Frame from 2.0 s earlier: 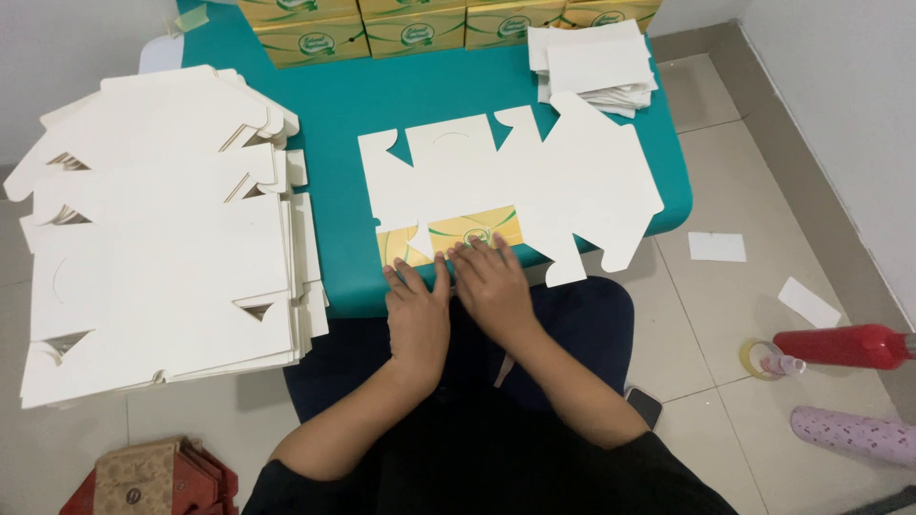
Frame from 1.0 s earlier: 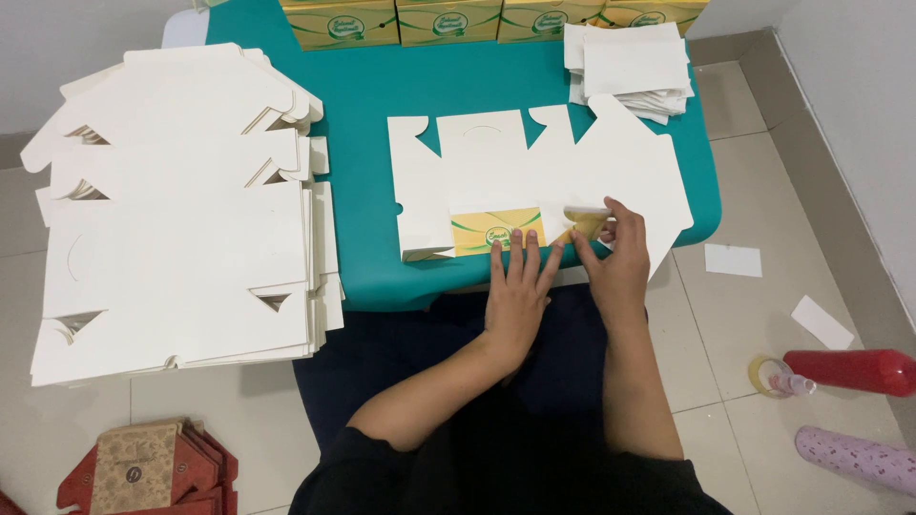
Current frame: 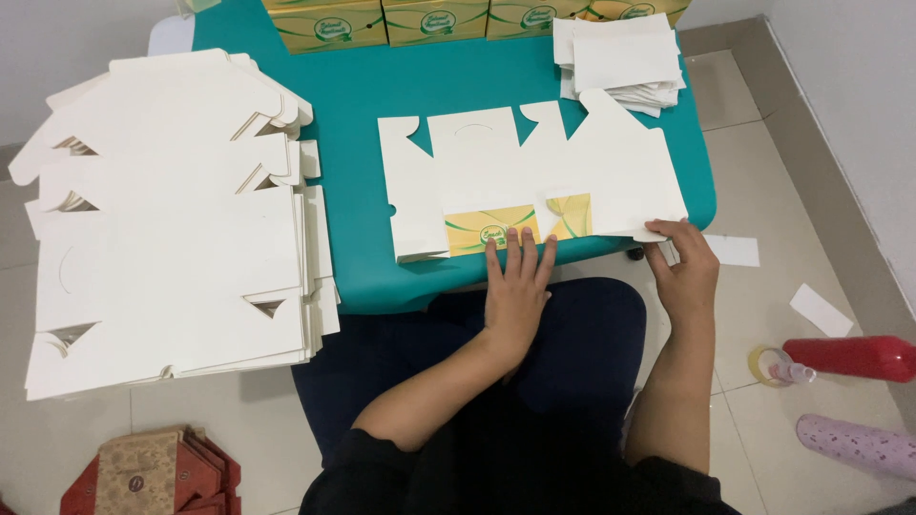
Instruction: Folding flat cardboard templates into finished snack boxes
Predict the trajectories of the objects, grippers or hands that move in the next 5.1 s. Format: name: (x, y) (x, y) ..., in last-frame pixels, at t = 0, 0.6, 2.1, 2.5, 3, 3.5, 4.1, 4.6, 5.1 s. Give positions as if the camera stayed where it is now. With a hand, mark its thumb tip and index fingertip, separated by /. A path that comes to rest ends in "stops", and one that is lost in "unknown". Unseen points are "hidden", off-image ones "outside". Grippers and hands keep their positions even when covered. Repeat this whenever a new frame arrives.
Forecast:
yellow and white cardboard snack box: (530, 175) (506, 176) (494, 190) (495, 191) (479, 226) (501, 235) (534, 199) (530, 186) (536, 183)
left hand: (545, 294)/(553, 238) (576, 309)/(583, 247) (488, 314)/(491, 306) (487, 324)/(490, 323) (452, 358)/(457, 355) (384, 297)/(381, 297) (392, 260)/(390, 236) (413, 266)/(386, 229) (444, 273)/(419, 236)
right hand: (646, 239)/(647, 227) (603, 225)/(610, 214) (508, 299)/(505, 266) (510, 316)/(497, 301) (546, 339)/(539, 322) (537, 360)/(524, 351) (471, 288)/(455, 269) (448, 218)/(441, 178) (455, 223)/(453, 189)

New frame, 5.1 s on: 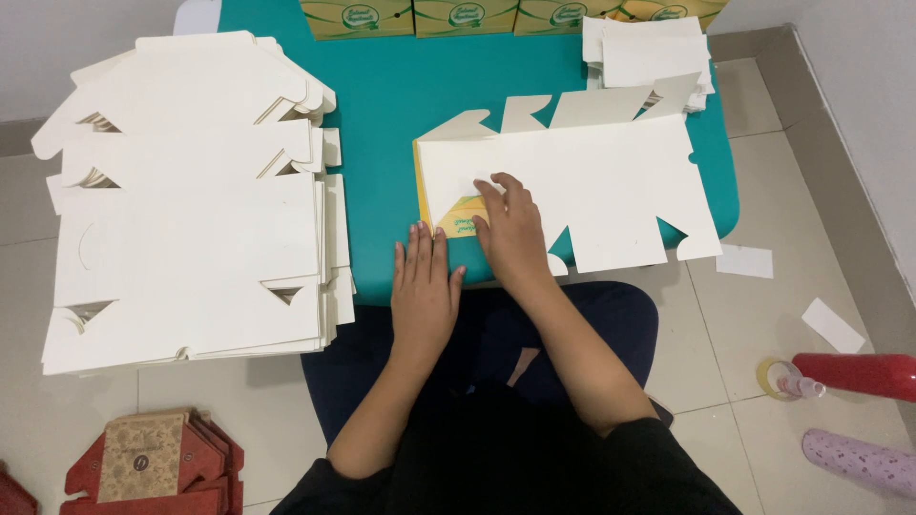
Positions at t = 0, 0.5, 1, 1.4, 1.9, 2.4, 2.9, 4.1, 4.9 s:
left hand: (463, 267)/(440, 229) (475, 270)/(442, 232) (486, 284)/(444, 232) (481, 290)/(448, 230) (482, 292)/(455, 230) (482, 292)/(455, 230) (482, 291)/(454, 230) (483, 294)/(457, 233) (544, 309)/(553, 249)
right hand: (477, 217)/(477, 182) (493, 266)/(477, 237) (494, 266)/(480, 236) (489, 282)/(476, 234) (507, 279)/(480, 236) (506, 279)/(479, 237) (594, 241)/(643, 192) (565, 273)/(562, 234) (560, 257)/(544, 237)

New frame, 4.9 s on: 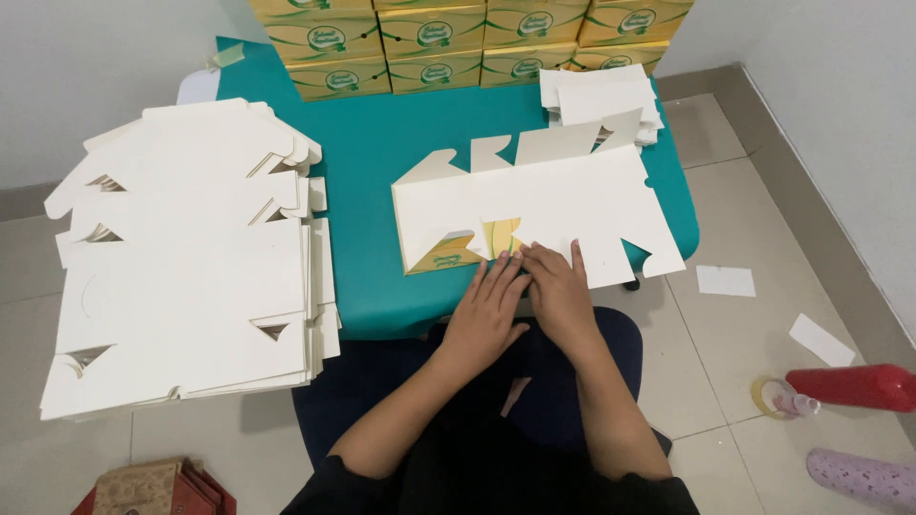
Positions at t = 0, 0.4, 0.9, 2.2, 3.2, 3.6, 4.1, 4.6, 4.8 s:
yellow and white cardboard snack box: (532, 207) (527, 202) (514, 198) (514, 198) (477, 205) (475, 203) (482, 202) (473, 197) (473, 197)
left hand: (525, 328)/(528, 269) (511, 320)/(510, 258) (545, 314)/(544, 249) (583, 263)/(581, 224) (565, 300)/(584, 247) (569, 295)/(585, 243) (548, 269)/(552, 212) (531, 241)/(536, 229) (532, 241)/(537, 230)
right hand: (535, 277)/(519, 258) (590, 292)/(579, 259) (555, 224)/(572, 196) (590, 248)/(592, 234) (598, 237)/(619, 219) (592, 252)/(600, 226) (618, 253)/(633, 233) (578, 234)/(589, 223) (581, 233)/(590, 218)

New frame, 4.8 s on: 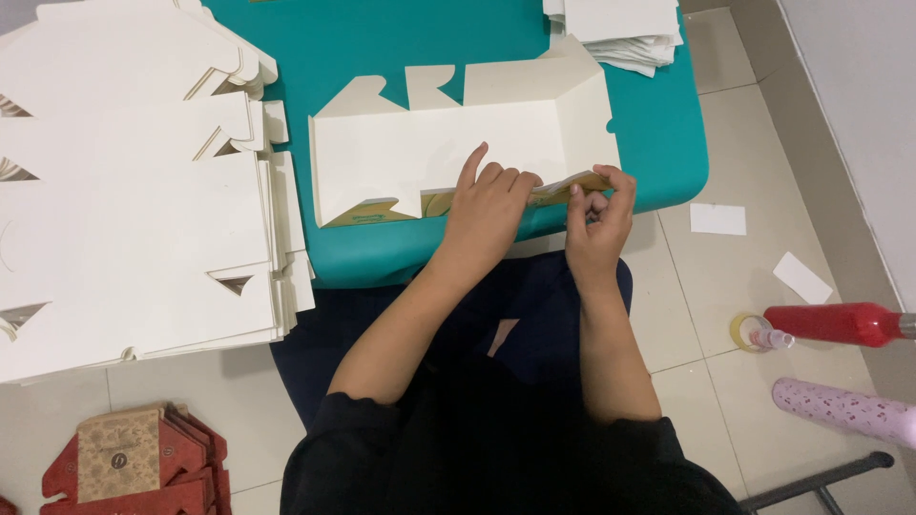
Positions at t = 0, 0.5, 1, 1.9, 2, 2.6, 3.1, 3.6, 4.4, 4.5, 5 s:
yellow and white cardboard snack box: (464, 140) (459, 144) (456, 142) (475, 137) (480, 136) (481, 139) (473, 138) (467, 172) (510, 107) (511, 103) (505, 95)
left hand: (528, 194)/(534, 181) (533, 199)/(534, 189) (509, 237)/(508, 205) (502, 191)/(500, 188) (510, 194)/(516, 187) (530, 198)/(534, 177) (490, 217)/(494, 211) (373, 168)/(394, 161) (454, 175)/(452, 169) (457, 174)/(453, 169) (455, 163)/(463, 150)
right hand: (583, 186)/(596, 170) (572, 191)/(556, 178) (553, 190)/(542, 177) (546, 192)/(540, 173) (546, 191)/(540, 172) (551, 192)/(538, 176) (644, 185)/(637, 163) (534, 211)/(524, 202) (516, 168)/(509, 161) (512, 154)/(502, 147) (496, 159)/(481, 148)

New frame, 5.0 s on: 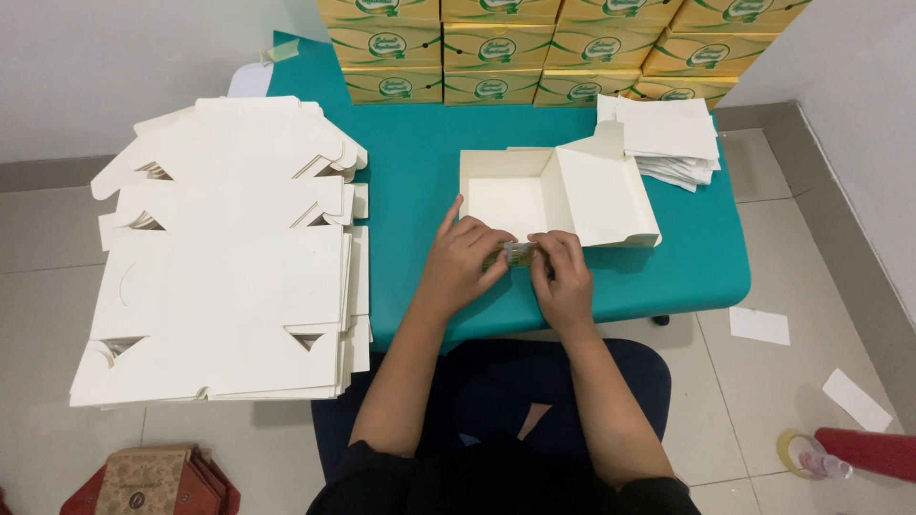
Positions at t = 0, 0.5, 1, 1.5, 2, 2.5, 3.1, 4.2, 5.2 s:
yellow and white cardboard snack box: (552, 195) (551, 196) (551, 197) (545, 198) (546, 199) (548, 196) (555, 200) (535, 219) (522, 207)
left hand: (504, 249)/(512, 238) (502, 248)/(507, 241) (500, 250)/(502, 243) (483, 236)/(478, 237) (495, 248)/(496, 247) (506, 245)/(508, 245) (498, 231)/(500, 233) (425, 274)/(428, 252) (456, 193)/(466, 185)
right hand: (541, 248)/(529, 238) (518, 251)/(510, 229) (517, 253)/(511, 232) (530, 248)/(512, 230) (530, 253)/(510, 236) (527, 255)/(512, 234) (528, 259)/(516, 246) (549, 271)/(557, 278) (644, 152)/(600, 144)

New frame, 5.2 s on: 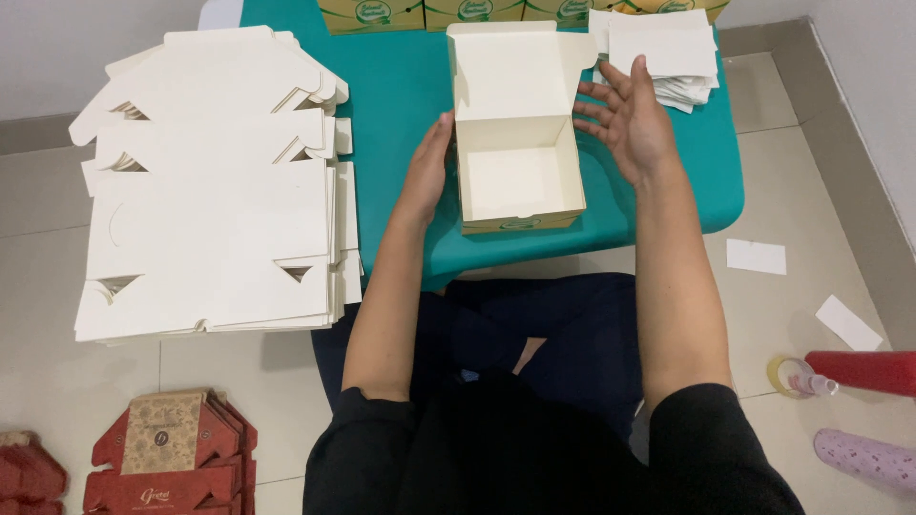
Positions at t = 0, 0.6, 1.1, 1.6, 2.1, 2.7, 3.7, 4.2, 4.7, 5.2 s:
yellow and white cardboard snack box: (515, 132) (523, 126) (523, 143) (518, 154) (519, 159) (519, 163) (518, 160) (516, 157) (524, 157) (524, 161)
left hand: (446, 118)/(457, 114) (435, 111)/(459, 88) (466, 146)/(451, 91) (458, 152)/(454, 108) (464, 158)/(455, 111) (465, 163)/(456, 112) (482, 217)/(461, 168) (463, 204)/(465, 195) (467, 207)/(474, 200) (467, 219)/(473, 211)
right hand: (645, 63)/(600, 63) (637, 59)/(564, 68) (596, 105)/(576, 79) (591, 128)/(576, 106) (587, 145)/(572, 108) (583, 153)/(565, 109) (581, 205)/(595, 146) (579, 197)/(577, 186) (589, 196)/(585, 188) (591, 199)/(576, 189)

